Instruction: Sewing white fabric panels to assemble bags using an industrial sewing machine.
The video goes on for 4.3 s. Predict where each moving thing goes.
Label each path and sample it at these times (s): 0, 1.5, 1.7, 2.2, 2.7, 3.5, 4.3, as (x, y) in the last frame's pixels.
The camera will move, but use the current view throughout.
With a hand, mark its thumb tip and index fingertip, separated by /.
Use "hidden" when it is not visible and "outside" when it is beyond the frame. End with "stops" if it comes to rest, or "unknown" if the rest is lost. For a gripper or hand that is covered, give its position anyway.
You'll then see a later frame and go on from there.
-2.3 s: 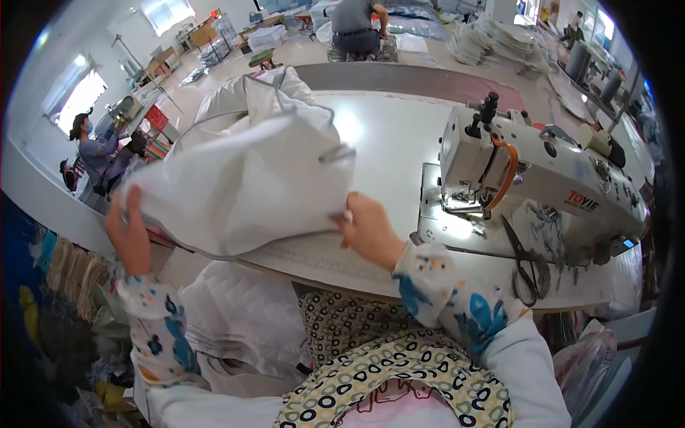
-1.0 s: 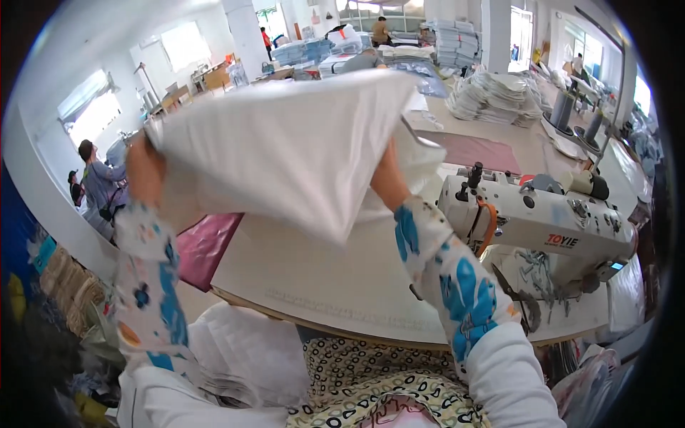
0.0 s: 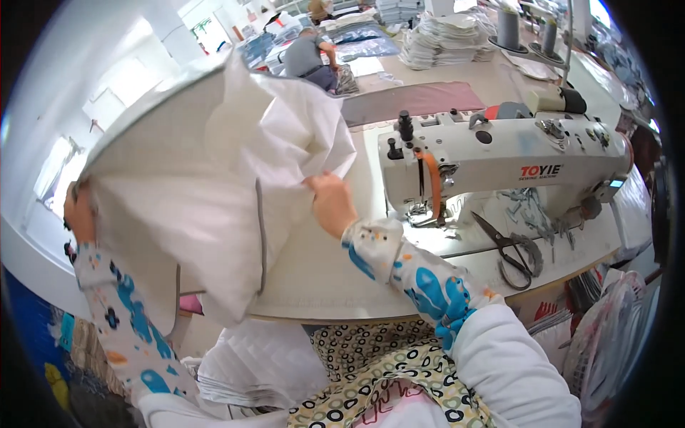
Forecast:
white fabric bag with gray piping: (209, 182) (289, 254) (316, 273) (336, 281) (327, 263) (357, 276) (335, 296)
white mesh panel: hidden hidden hidden (543, 354) (543, 354) (543, 354) (582, 345)
left hand: (77, 186)/(78, 183) (350, 245)/(355, 226) (363, 214)/(354, 196) (356, 229)/(349, 226) (369, 231)/(366, 233) (358, 217)/(357, 211) (311, 241)/(303, 224)
right hand: (311, 200)/(297, 182) (375, 289)/(391, 296) (395, 304)/(416, 310) (411, 306)/(433, 310) (395, 275)/(401, 267) (551, 328)/(554, 327) (603, 346)/(599, 349)

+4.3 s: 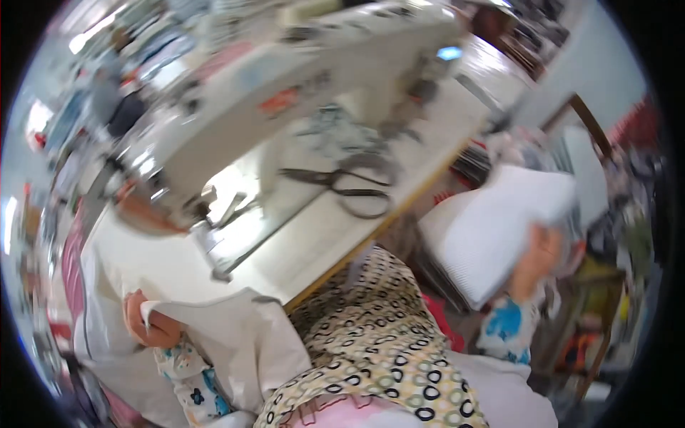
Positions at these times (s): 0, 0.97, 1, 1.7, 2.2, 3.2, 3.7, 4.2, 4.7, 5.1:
white fabric bag with gray piping: (198, 342) (177, 358) (178, 359) (175, 362) (171, 366) (164, 333) (162, 330) (157, 335) (201, 333) (185, 349)
left hand: (143, 308)/(128, 296) (157, 281)/(155, 289) (161, 282)/(158, 291) (156, 287)/(160, 281) (149, 296)/(150, 291) (211, 241)/(208, 239) (211, 242)/(206, 236) (192, 242)/(190, 234) outside (242, 423)/(236, 413)
right hand: (530, 224)/(527, 228) (177, 281)/(180, 272) (177, 281)/(182, 277) (183, 296)/(190, 293) (174, 292)/(182, 292) (239, 270)/(227, 246) (245, 268)/(231, 247) (231, 258)/(227, 251) (219, 267)/(219, 265) (221, 275)/(219, 270)

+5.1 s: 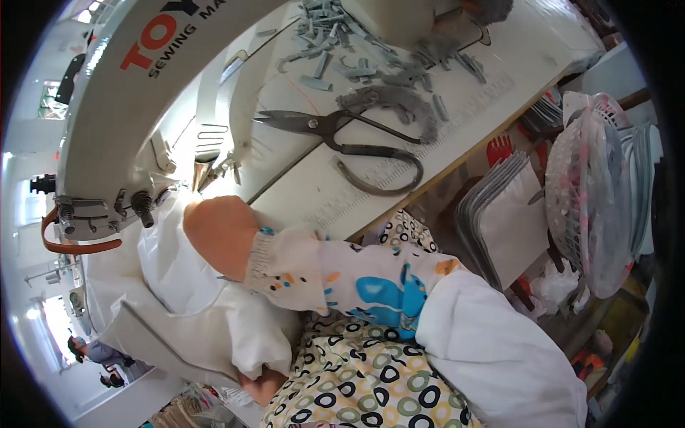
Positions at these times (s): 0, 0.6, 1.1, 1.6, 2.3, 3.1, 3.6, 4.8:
white fabric bag with gray piping: (182, 305) (139, 285) (140, 262) (152, 252) (153, 256) (147, 258) (149, 258) (134, 275)
left hand: (239, 371)/(235, 360) (115, 308)/(120, 325) (195, 206)/(190, 195) (197, 181)/(196, 181) (206, 183)/(204, 185) (202, 186)/(198, 181) (202, 181)/(198, 182) (215, 269)/(215, 232)
right hand: (212, 233)/(208, 229) (226, 237)/(223, 227) (459, 31)/(455, 16) (211, 156)/(214, 139) (209, 149)/(210, 140) (243, 212)/(241, 205) (244, 214)/(241, 208) (255, 284)/(244, 278)

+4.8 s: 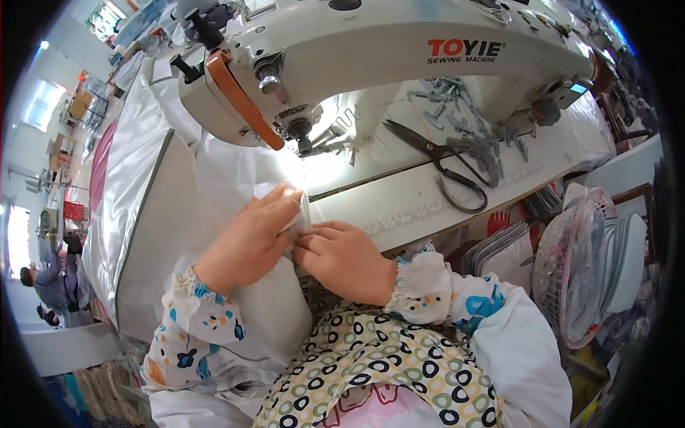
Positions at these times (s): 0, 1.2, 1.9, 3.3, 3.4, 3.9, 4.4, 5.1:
white fabric bag with gray piping: (177, 209) (185, 232) (158, 197) (183, 230) (179, 235) (183, 229) (184, 228) (166, 226)
white mesh panel: hidden hidden (266, 238) (302, 272) (297, 277) (299, 274) (300, 273) (300, 283)
large black scissors: (440, 159) (440, 159) (440, 159) (440, 159) (440, 159) (392, 244) (342, 266) (454, 148)
left hand: (283, 234)/(300, 199) (264, 310)/(278, 299) (203, 207)/(195, 184) (291, 221)/(294, 214) (285, 226)/(288, 218) (287, 223)/(299, 211) (284, 225)/(299, 211) (274, 247)/(270, 229)
right hand: (312, 263)/(304, 254) (276, 183)/(279, 182) (223, 278)/(219, 264) (349, 288)/(328, 276) (418, 243)/(406, 213) (385, 276)/(392, 260) (332, 292)/(338, 289) (327, 264)/(292, 222)

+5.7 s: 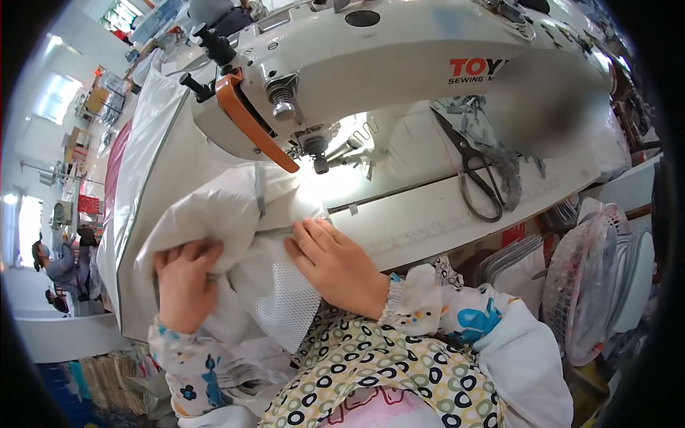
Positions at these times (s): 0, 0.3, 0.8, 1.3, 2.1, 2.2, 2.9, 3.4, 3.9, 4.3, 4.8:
white fabric bag with gray piping: (177, 214) (156, 215) (182, 216) (188, 210) (184, 205) (180, 203) (191, 216) (190, 220) (189, 216) (191, 212) (192, 206)
white mesh panel: (280, 289) (286, 290) (302, 299) (300, 300) (294, 289) (288, 283) (286, 291) (290, 282) (283, 283) (285, 279) (289, 269)
left hand: (206, 277)/(218, 247) (235, 174)/(200, 162) (300, 233)/(276, 219) (286, 218)/(286, 204) (298, 215)/(305, 200) (293, 206)/(298, 193) (295, 209)/(279, 200) (285, 210)/(293, 191) (291, 208)/(301, 191) (295, 209)/(304, 195) (302, 207)/(311, 194)
right hand: (309, 267)/(294, 240) (304, 268)/(290, 241) (310, 274)/(299, 254) (307, 273)/(295, 249) (304, 257)/(299, 243) (302, 250)/(297, 236) (281, 250)/(268, 238) (303, 268)/(291, 254) (303, 268)/(293, 256) (306, 272)/(296, 255) (486, 195)/(486, 173)

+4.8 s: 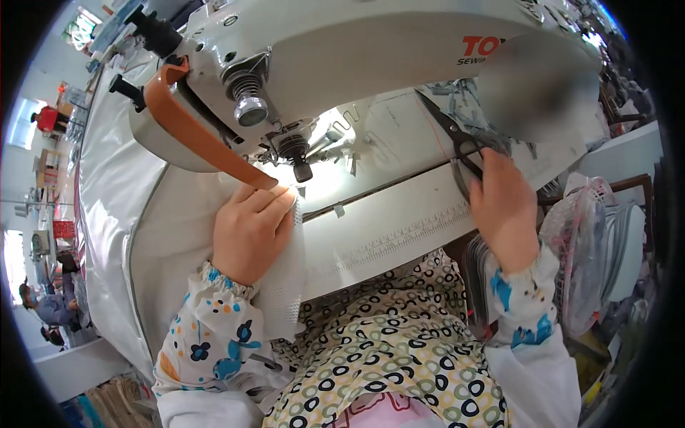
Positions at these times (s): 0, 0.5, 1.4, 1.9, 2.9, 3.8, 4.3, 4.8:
white fabric bag with gray piping: (166, 225) (171, 221) (168, 218) (169, 217) (164, 229) (130, 210) (139, 223) (154, 217)
white mesh panel: (281, 280) (287, 280) (288, 282) (287, 283) (288, 278) (298, 250) (307, 290) (289, 281)
large black scissors: (462, 147) (343, 259) (324, 252) (324, 253) (443, 182) stops
left hand: (287, 210)/(296, 196) (288, 206)/(296, 195) (287, 206)/(293, 193) (287, 203)/(290, 193) (286, 198)/(287, 190) (258, 187)/(254, 170) (293, 201)/(279, 183) (277, 215)/(278, 215)
right hand: (483, 182)/(483, 159) (331, 275)/(348, 299) (309, 249)/(314, 280) (320, 243)/(310, 281) (310, 273)/(300, 264) (322, 225)/(307, 212) (257, 226)/(252, 216) (314, 296)/(288, 266)

